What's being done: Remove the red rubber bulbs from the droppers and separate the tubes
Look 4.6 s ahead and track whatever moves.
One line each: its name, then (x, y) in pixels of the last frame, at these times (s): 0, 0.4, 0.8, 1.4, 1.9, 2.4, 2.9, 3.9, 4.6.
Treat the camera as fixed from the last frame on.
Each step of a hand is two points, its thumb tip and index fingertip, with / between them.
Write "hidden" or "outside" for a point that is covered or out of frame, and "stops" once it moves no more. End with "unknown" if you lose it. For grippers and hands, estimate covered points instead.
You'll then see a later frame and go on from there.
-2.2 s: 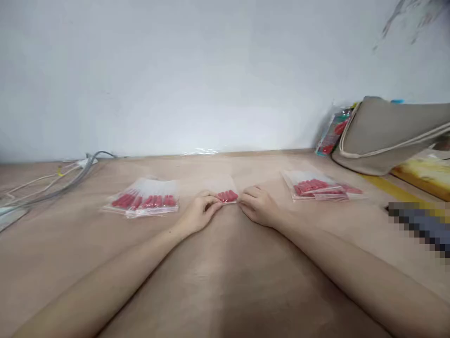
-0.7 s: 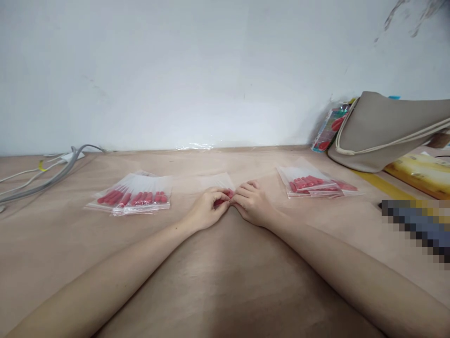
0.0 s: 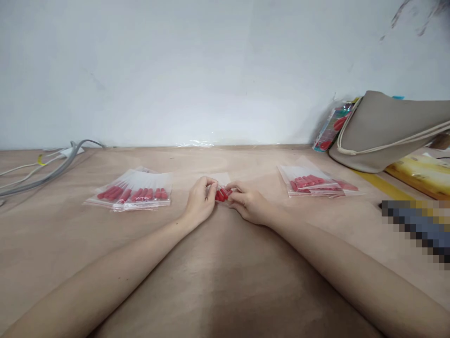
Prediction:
clear zip bag: (221, 188) (229, 201) (225, 201) (223, 199) (222, 199) (221, 195) (218, 192) (219, 193) (218, 197)
droppers with red bulbs: hidden hidden hidden hidden (230, 194) (255, 179) (259, 185) hidden (263, 186)
left hand: (216, 184)/(218, 187) (221, 206)/(225, 194) (216, 209)/(218, 196) (214, 205)/(213, 192) (212, 204)/(213, 190) (210, 202)/(208, 191) (207, 199)/(205, 192) (210, 200)/(212, 192) (213, 204)/(214, 194)
right hand: (232, 203)/(230, 207) (244, 193)/(243, 196) (237, 190)/(236, 201) (235, 199)/(229, 195) (237, 195)/(236, 192) (258, 172)/(262, 173) (260, 192)/(255, 188) (243, 188)/(241, 188) (231, 203)/(232, 199)

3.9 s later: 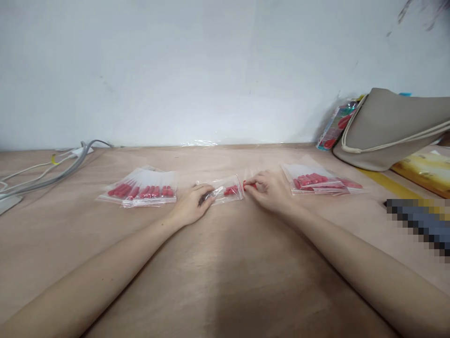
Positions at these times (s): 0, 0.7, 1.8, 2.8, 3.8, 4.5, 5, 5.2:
clear zip bag: (224, 191) (223, 195) (229, 194) (218, 202) (223, 212) (220, 215) (215, 210) (208, 198)
droppers with red bulbs: hidden (230, 198) (271, 177) (268, 184) stops
left hand: (214, 197)/(217, 190) (218, 200)/(219, 191) (223, 212)/(230, 193) (215, 227)/(222, 206) (216, 197)/(212, 199) (216, 199)/(212, 200) (215, 193)/(211, 190) (202, 182)/(197, 180)
right hand: (247, 185)/(245, 186) (235, 201)/(235, 197) (273, 178)/(265, 174) (235, 218)/(229, 201) (240, 188)/(239, 197) (239, 189)/(238, 191) (234, 199)/(236, 199) (239, 201)/(244, 205)

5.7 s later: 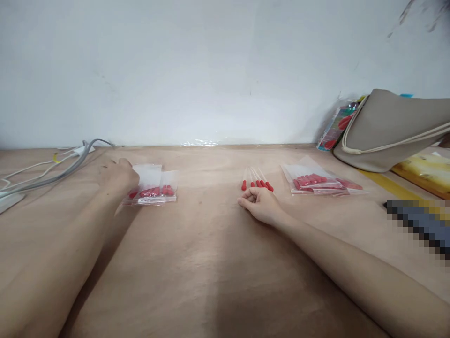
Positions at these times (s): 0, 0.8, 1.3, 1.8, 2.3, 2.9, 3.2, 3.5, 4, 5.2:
clear zip bag: (158, 192) (201, 185) (209, 191) (212, 191) (211, 191) (212, 187) (218, 196) (221, 211) (221, 211) (217, 211)
left hand: (142, 165)/(134, 166) (211, 206)/(214, 201) (219, 208)/(218, 211) (225, 210)/(220, 212) (226, 208)/(222, 210) (222, 201)/(224, 206) (216, 195)/(218, 197) (216, 205)/(224, 193) (211, 221)/(218, 199) (215, 221)/(219, 197)
right hand: (240, 200)/(243, 203) (239, 202)/(240, 206) (233, 209)/(228, 208) (234, 207)/(230, 211) (229, 207)/(230, 208) (228, 204)/(227, 208) (232, 212)/(229, 215) (239, 208)/(239, 213) (232, 221)/(232, 200) (225, 210)/(228, 204)

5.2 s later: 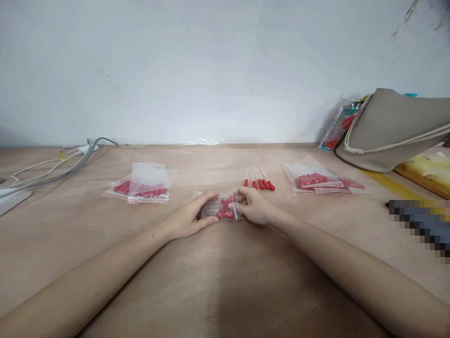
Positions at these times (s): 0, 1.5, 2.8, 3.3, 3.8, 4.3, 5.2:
droppers with red bulbs: (226, 201) (274, 179) (277, 183) stops
droppers with red bulbs: hidden hidden (230, 205) (236, 204) (284, 162) (269, 176) (271, 179)
right hand: (227, 208)/(230, 202) (271, 185)/(266, 183) (231, 216)/(229, 206) (235, 213)/(233, 208) (282, 165)/(285, 163) (266, 179)/(267, 179) (233, 211)/(236, 212)

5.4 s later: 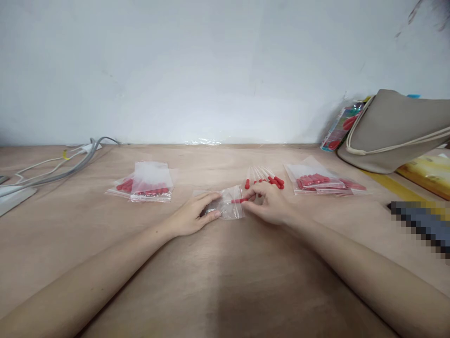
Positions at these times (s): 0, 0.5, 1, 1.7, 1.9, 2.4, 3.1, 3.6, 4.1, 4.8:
clear zip bag: (225, 204) (223, 200) (219, 202) (186, 183) (149, 171) (154, 179) stops
clear zip bag: (152, 192) (152, 192) (152, 192) (152, 192) (152, 192) (166, 189) (205, 184) (212, 188) (214, 189) (217, 190)
dropper with red bulb: (238, 201) (270, 167) (263, 178) stops
left hand: (220, 213)/(224, 196) (220, 212)/(224, 196) (220, 221)/(226, 198) (183, 179)/(179, 170) (141, 165)/(133, 158) (160, 199)/(169, 196) (218, 201)/(216, 204) (217, 209)/(221, 211) (224, 210)/(223, 214) (225, 208)/(226, 212)
right hand: (245, 202)/(246, 202) (275, 172)/(277, 172) (243, 207)/(240, 195) (236, 221)/(233, 213) (234, 220)/(234, 214) (234, 222)/(234, 215) (237, 214)/(234, 205) (237, 208)/(230, 205) (234, 206)/(231, 209) (236, 205)/(236, 208)

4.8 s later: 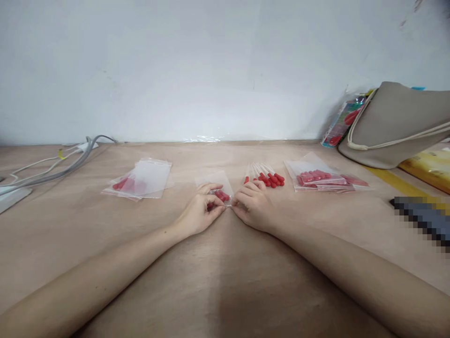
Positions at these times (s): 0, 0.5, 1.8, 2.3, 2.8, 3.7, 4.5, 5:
clear zip bag: (215, 188) (216, 189) (213, 186) (214, 186) (221, 208) (224, 211) (222, 208) (221, 208)
left hand: (224, 206)/(225, 210) (225, 208)/(223, 209) (221, 203)/(224, 209) (222, 201)/(224, 207) (215, 197)/(223, 196) (211, 221)/(217, 207) (209, 215)/(215, 206) (209, 214)/(214, 205)
right hand: (235, 203)/(236, 206) (232, 204)/(231, 211) (228, 204)/(228, 207) (230, 201)/(225, 207) (239, 217)/(242, 222) (240, 215)/(234, 208) (235, 215)/(221, 210) (233, 212)/(223, 207)

